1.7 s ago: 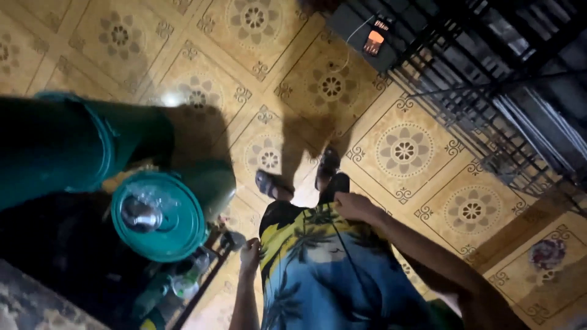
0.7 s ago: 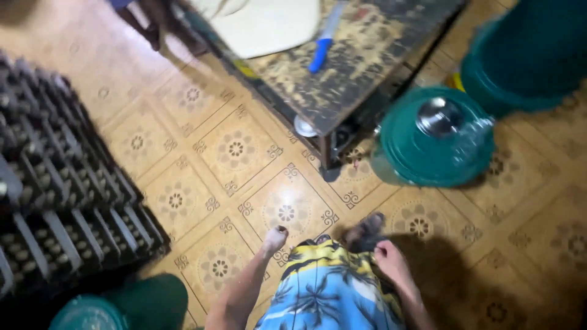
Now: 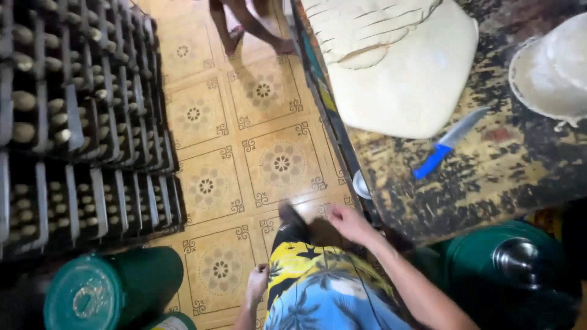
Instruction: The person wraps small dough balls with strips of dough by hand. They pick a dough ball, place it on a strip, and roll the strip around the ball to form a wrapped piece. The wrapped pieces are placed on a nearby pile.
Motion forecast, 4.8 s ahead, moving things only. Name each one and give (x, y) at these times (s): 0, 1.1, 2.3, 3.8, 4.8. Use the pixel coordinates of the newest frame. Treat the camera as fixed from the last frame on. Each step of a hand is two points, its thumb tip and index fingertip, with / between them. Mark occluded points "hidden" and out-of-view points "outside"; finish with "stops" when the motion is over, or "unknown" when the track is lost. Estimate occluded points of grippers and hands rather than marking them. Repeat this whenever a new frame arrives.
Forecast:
long dough strip: (381, 44) outside outside outside outside
left hand: (267, 266)/(271, 266) outside outside outside outside
right hand: (330, 215)/(326, 216) outside outside outside outside

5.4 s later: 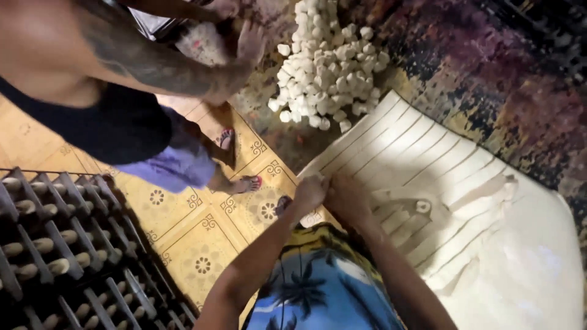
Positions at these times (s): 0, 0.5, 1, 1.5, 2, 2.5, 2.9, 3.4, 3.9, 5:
long dough strip: (383, 197) (393, 208) (380, 203) (387, 204) (390, 202) (391, 199) (392, 206) (388, 208) (382, 202) (377, 196)
left hand: (328, 186)/(323, 192) (324, 167)/(308, 138) (330, 168)/(322, 180) (337, 182)/(332, 188) (335, 171)/(325, 146) (339, 157)/(331, 164) (343, 191)/(343, 187) (327, 155)/(316, 127) (335, 164)/(326, 175) (350, 174)/(352, 156)
right hand: (326, 197)/(332, 188) (324, 178)/(331, 163) (322, 193)/(328, 190) (334, 199)/(338, 186) (334, 174)/(343, 181) (330, 189)/(341, 188) (349, 200)/(345, 180) (339, 181)/(340, 177) (334, 189)/(339, 190) (352, 187)/(346, 172)

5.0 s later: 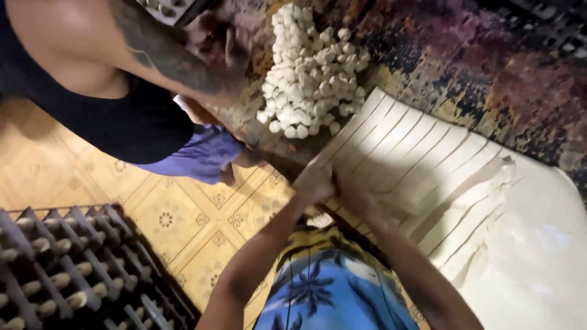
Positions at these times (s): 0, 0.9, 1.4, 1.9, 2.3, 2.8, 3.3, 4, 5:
long dough strip: (367, 194) (366, 197) (343, 177) (338, 188) (342, 161) (347, 192) (341, 183) (336, 186) (340, 191)
left hand: (336, 176)/(337, 158) (332, 189)/(333, 185) (317, 143)/(315, 135) (335, 178)/(332, 186) (337, 151)/(326, 123) (335, 163)/(328, 171) (334, 169)/(328, 178) (332, 188)/(327, 189) (337, 173)/(332, 182)
right hand: (342, 188)/(335, 173) (328, 195)/(330, 180) (335, 182)/(335, 182) (338, 197)/(341, 195) (339, 169)/(341, 155) (342, 191)/(341, 192) (338, 186)/(336, 173) (327, 191)/(334, 173) (332, 192)/(337, 189)

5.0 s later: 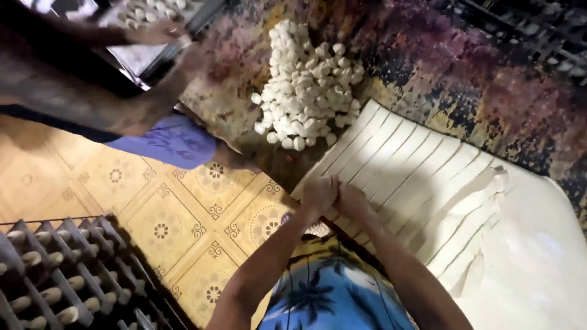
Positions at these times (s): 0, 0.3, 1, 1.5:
long dough strip: (339, 194) (321, 190) (333, 193) (337, 194)
left hand: (336, 176)/(331, 186) (320, 142)/(312, 140) (330, 161)/(325, 171) (340, 186)/(337, 187)
right hand: (331, 196)/(336, 192) (329, 187)/(330, 190) (329, 195)/(334, 196) (344, 204)/(339, 198)

